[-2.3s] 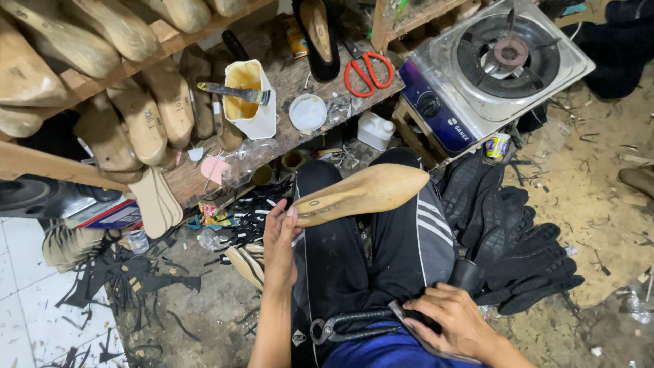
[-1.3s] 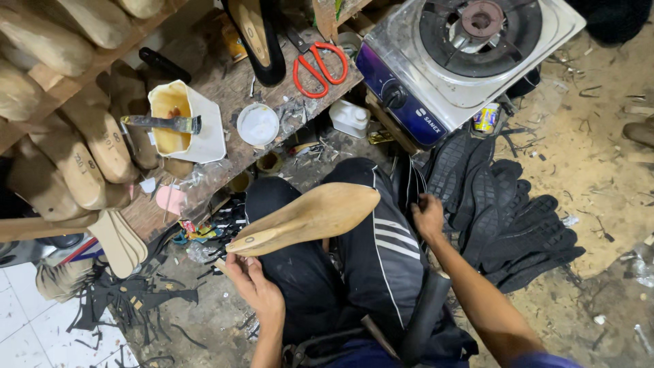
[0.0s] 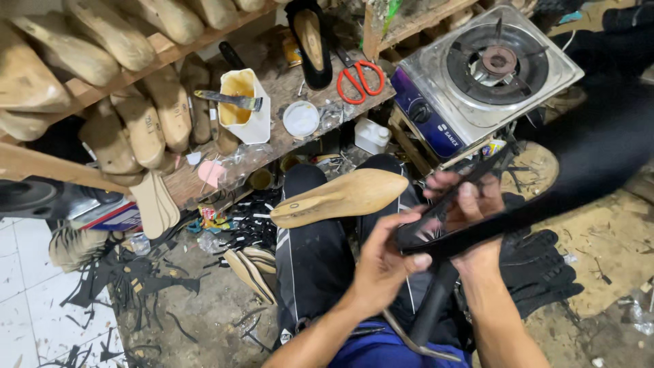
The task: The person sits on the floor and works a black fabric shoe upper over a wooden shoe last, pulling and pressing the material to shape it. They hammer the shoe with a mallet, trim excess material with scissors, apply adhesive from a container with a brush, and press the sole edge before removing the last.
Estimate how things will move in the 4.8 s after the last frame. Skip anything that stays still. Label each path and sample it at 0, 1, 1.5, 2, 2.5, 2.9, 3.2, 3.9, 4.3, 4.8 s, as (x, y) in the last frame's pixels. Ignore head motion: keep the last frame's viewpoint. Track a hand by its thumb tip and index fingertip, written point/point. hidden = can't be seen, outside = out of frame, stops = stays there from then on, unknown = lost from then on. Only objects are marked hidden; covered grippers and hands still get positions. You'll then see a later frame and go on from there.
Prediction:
wooden shoe last: (342, 197) (342, 197) (342, 197) (342, 197) (342, 197) (333, 202) (335, 199) (338, 197) (354, 199) (379, 212)
black fabric shoe upper: (531, 184) (405, 200) (414, 202) (413, 203) (404, 188) (382, 190) (383, 191) (386, 194) (385, 194) (392, 204)
left hand: (422, 257)/(414, 214) (334, 269)/(354, 265) (366, 242)/(357, 206) (382, 233)/(364, 201) (301, 221)/(296, 201) (290, 222)/(287, 206) (292, 225)/(288, 208) (297, 233)/(292, 214) (313, 237)/(305, 210) (354, 248)/(347, 220)
right hand: (481, 182)/(475, 174) (498, 182)/(503, 169) (483, 175)/(474, 171) (477, 178)/(469, 175) (480, 172)/(479, 169) (427, 173)/(430, 175) (423, 176)/(429, 180) (433, 178)/(437, 181) (451, 180)/(450, 182) (460, 187)/(460, 190)

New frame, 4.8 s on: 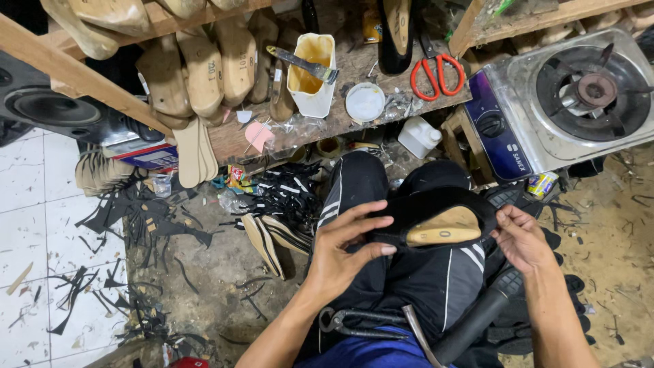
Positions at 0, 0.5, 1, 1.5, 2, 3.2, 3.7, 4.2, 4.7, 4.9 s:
wooden shoe last: (437, 225) (450, 232) (445, 228) (433, 224) (410, 212) (385, 175) (394, 170) (447, 218) (429, 218) (420, 217)
black fabric shoe upper: (429, 212) (433, 221) (427, 221) (423, 218) (434, 216) (406, 153) (415, 155) (408, 159) (396, 158) (420, 153)
metal lasting pincers: (360, 322) (360, 322) (360, 322) (360, 322) (360, 322) (347, 314) (389, 277) (502, 241) (466, 209) (524, 183)
left hand: (389, 250)/(389, 220) (409, 270)/(400, 237) (399, 265)/(393, 231) (382, 257)/(379, 227) (340, 231)/(336, 207) (378, 132)/(371, 100) (383, 134)/(375, 98) (417, 174)/(417, 138) (407, 171)/(410, 131) (407, 169)/(404, 132)
right hand: (499, 211)/(498, 215) (497, 208)/(496, 214) (500, 209)/(497, 214) (498, 212)/(498, 217) (492, 218)/(493, 222) (364, 300)/(355, 290) (384, 286)/(373, 276) (461, 249)/(466, 232) (440, 179)/(459, 176) (472, 189)/(489, 190)

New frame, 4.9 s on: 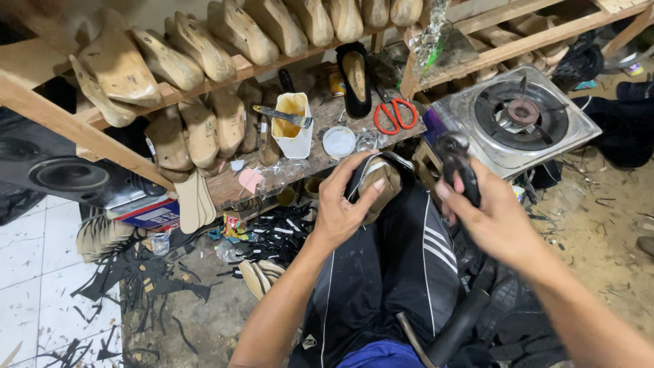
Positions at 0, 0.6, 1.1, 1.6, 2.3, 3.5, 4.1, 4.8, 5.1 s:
wooden shoe last: (378, 188) (375, 191) (410, 194) (393, 193) (384, 204) (391, 262) (390, 263) (393, 250) (423, 227)
black fabric shoe upper: (388, 169) (401, 208) (398, 178) (400, 170) (404, 181) (409, 257) (406, 251) (419, 249) (378, 189)
metal lasting pincers: (458, 166) (463, 214) (445, 184) (417, 180) (412, 206) (431, 202) (406, 219) (395, 349) (395, 349)
left hand: (381, 184)/(373, 154) (408, 218)/(413, 184) (405, 190)/(413, 152) (394, 183)/(402, 150) (387, 180)/(404, 165) (394, 231)/(393, 203) (392, 232)/(392, 199) (371, 223)/(351, 185) (384, 215)/(372, 182)
right hand: (438, 194)/(451, 192) (448, 245)/(447, 235) (425, 211)/(440, 205) (400, 209)/(413, 204) (397, 226)/(412, 219) (434, 237)/(429, 233) (411, 247)/(417, 248) (453, 277)/(425, 266) (439, 271)/(442, 238)

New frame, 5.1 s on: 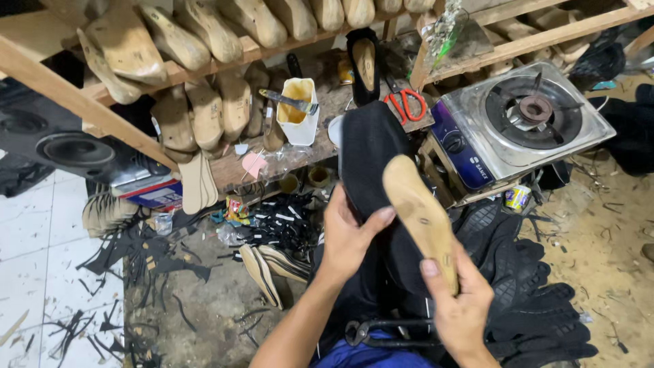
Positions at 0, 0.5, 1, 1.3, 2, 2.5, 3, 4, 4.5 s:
wooden shoe last: (421, 220) (367, 176) (392, 254) (399, 322) (399, 337) (397, 334) (395, 316) (373, 201) (363, 209)
black fabric shoe upper: (378, 179) (373, 201) (378, 204) (394, 269) (399, 283) (397, 281) (387, 268) (359, 194) (357, 213)
metal lasting pincers: (388, 333) (388, 333) (388, 333) hidden hidden hidden hidden (430, 274) (438, 223)
left hand: (383, 205)/(373, 172) (343, 163)/(356, 158) (374, 239)/(370, 202) (383, 314)/(370, 250) (358, 272)/(351, 285) (364, 276)/(387, 272) (354, 265)/(377, 264) (417, 219)/(407, 207) (408, 215)/(409, 181)
right hand: (434, 264)/(440, 232) (450, 240)/(435, 212) (436, 241)/(432, 216) (438, 267)/(433, 262) (444, 279)/(447, 279) (430, 276)/(419, 269) (411, 257)/(401, 241) (423, 281)/(419, 278) (430, 253)/(420, 235)

